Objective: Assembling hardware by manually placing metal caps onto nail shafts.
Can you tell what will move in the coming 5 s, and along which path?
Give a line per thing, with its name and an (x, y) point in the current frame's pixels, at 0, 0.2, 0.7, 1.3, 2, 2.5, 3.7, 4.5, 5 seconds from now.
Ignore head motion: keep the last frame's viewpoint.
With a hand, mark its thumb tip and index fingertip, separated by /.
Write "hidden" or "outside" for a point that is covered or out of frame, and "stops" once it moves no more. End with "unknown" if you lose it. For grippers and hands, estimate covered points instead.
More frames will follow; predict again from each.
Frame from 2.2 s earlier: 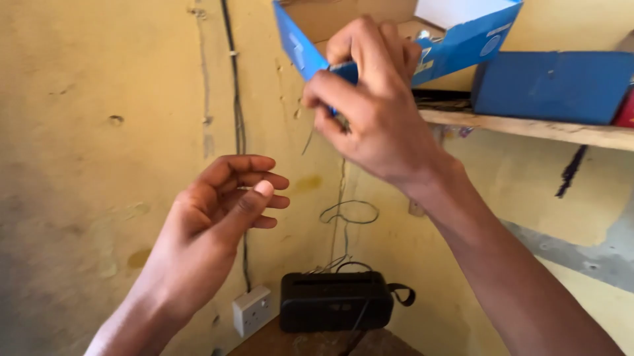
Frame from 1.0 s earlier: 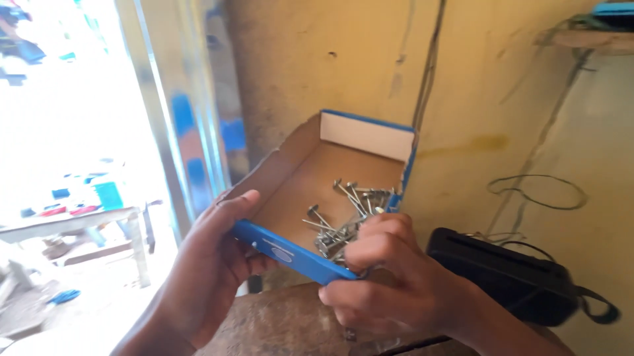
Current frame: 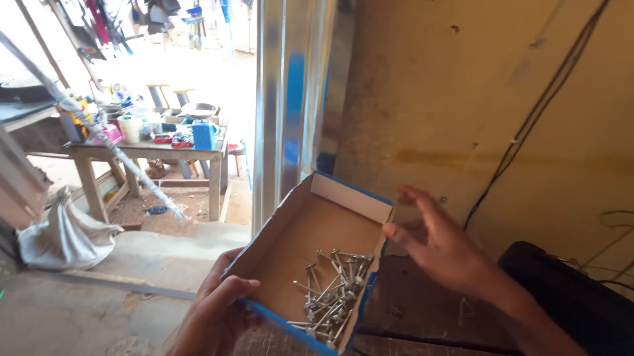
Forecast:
shallow blue cardboard box with a few nails: (312, 262) (291, 285) (278, 301) (282, 315) stops
left hand: (250, 283)/(259, 255) (242, 283)/(238, 281) (241, 310)/(222, 315) (296, 335)/(301, 293) (300, 265)/(308, 259) (293, 308)/(288, 312) (353, 225)/(351, 223) (404, 189)/(410, 175) (578, 171)/(612, 138)
right hand: (385, 229)/(400, 188) (361, 243)/(360, 219) (334, 261)/(338, 239) (331, 263)/(333, 231) (339, 261)/(337, 236) (348, 262)/(345, 249) (338, 320)/(323, 313) (409, 218)/(404, 218) (614, 160)/outside

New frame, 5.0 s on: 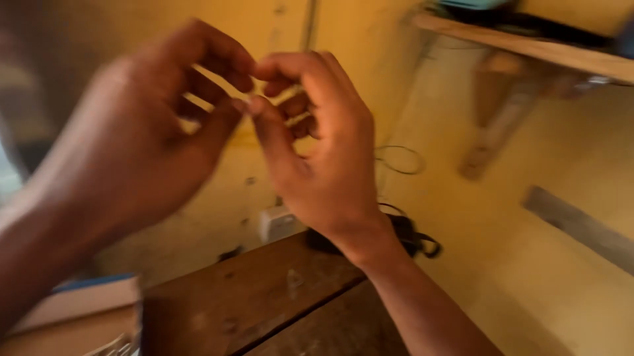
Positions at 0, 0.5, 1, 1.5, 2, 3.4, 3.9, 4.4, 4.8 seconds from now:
left hand: (233, 115)/(243, 76) (348, 83)/(350, 46) (426, 131)/(451, 30) (435, 145)/(463, 59) (425, 161)/(460, 80) (413, 176)/(447, 104) (435, 164)/(459, 86) (427, 29)/outside outside
right hand: (248, 98)/(258, 81) (401, 62)/(407, 27) (558, 22)/outside outside outside outside outside outside outside

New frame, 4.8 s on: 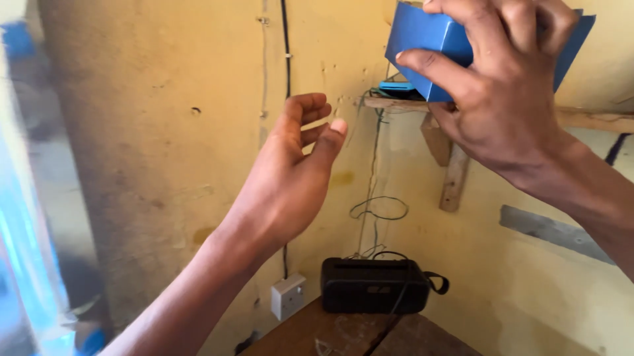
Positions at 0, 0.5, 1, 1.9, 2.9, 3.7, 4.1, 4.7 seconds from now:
deep blue cardboard box full of nails: (480, 51) (371, 104) (314, 196) (232, 314) outside outside stops
left hand: (340, 127)/(325, 102) (256, 75)/(273, 101) (248, 144)/(268, 174) (151, 292)/(162, 282) outside outside outside outside
right hand: (448, 102)/(423, 72) (345, 136)/(322, 124) (292, 237)/(274, 232) (243, 355)/(230, 309) (304, 342)/(280, 315) outside/(279, 333) outside/(269, 331) outside

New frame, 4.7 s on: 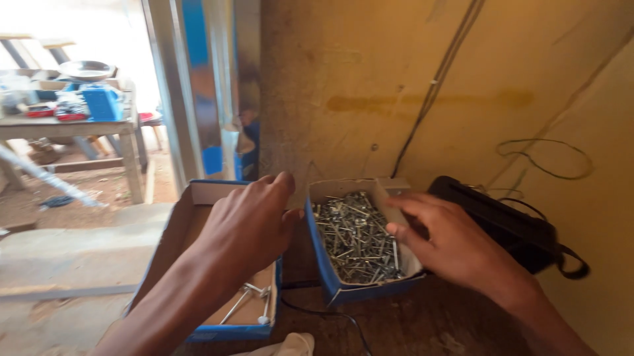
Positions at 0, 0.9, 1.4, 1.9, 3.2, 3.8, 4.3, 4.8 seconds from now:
left hand: (298, 214)/(280, 201) (425, 158)/(429, 103) (485, 116)/(497, 49) (580, 105)/outside outside outside outside outside
right hand: (389, 224)/(391, 195) (492, 154)/(502, 116) (536, 129)/(568, 67) (624, 103)/outside unknown

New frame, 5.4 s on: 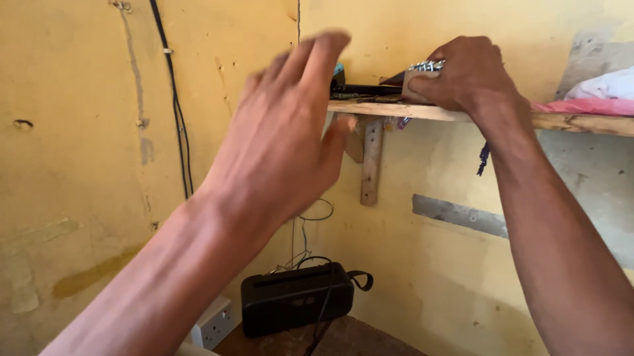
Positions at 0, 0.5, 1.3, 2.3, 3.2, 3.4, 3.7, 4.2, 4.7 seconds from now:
small red box of shiny metal caps: (436, 81) (415, 58) (237, 118) outside outside outside outside outside outside
left hand: (342, 122)/(341, 38) (332, 83)/(328, 21) (187, 133)/(162, 98) outside outside outside outside outside outside
right hand: (415, 89)/(438, 69) (409, 67)/(422, 38) (249, 126)/(251, 82) outside outside outside outside outside outside

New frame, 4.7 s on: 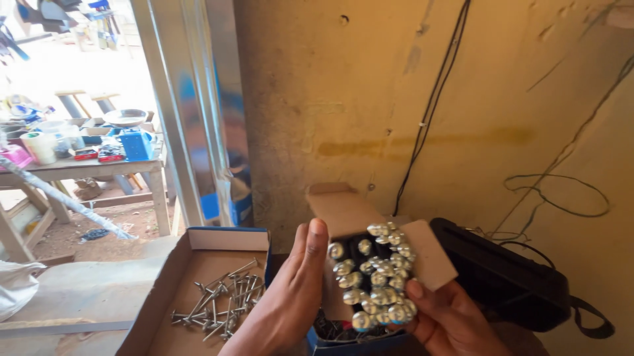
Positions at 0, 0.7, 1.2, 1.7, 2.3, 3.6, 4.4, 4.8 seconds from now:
deep blue cardboard box full of nails: (352, 338) (352, 338) (352, 338) (352, 338) (352, 338) (341, 298) (364, 291) (397, 276)
small red box of shiny metal caps: (374, 279) (426, 278) (440, 281) (433, 273) (364, 255) (282, 241) (285, 239) (278, 234)
left hand: (316, 227)/(311, 228) (292, 284)/(296, 256) (288, 270)/(287, 246) (290, 270)/(290, 244) (307, 230)/(300, 220) (261, 215)/(271, 209) (265, 213)/(272, 210) (256, 213)/(263, 206)
right hand: (418, 285)/(398, 265) (465, 291)/(459, 256) (474, 294)/(472, 254) (472, 288)/(471, 250) (402, 266)/(397, 231) (389, 291)/(380, 277) (413, 271)/(390, 268) (450, 267)/(418, 258)

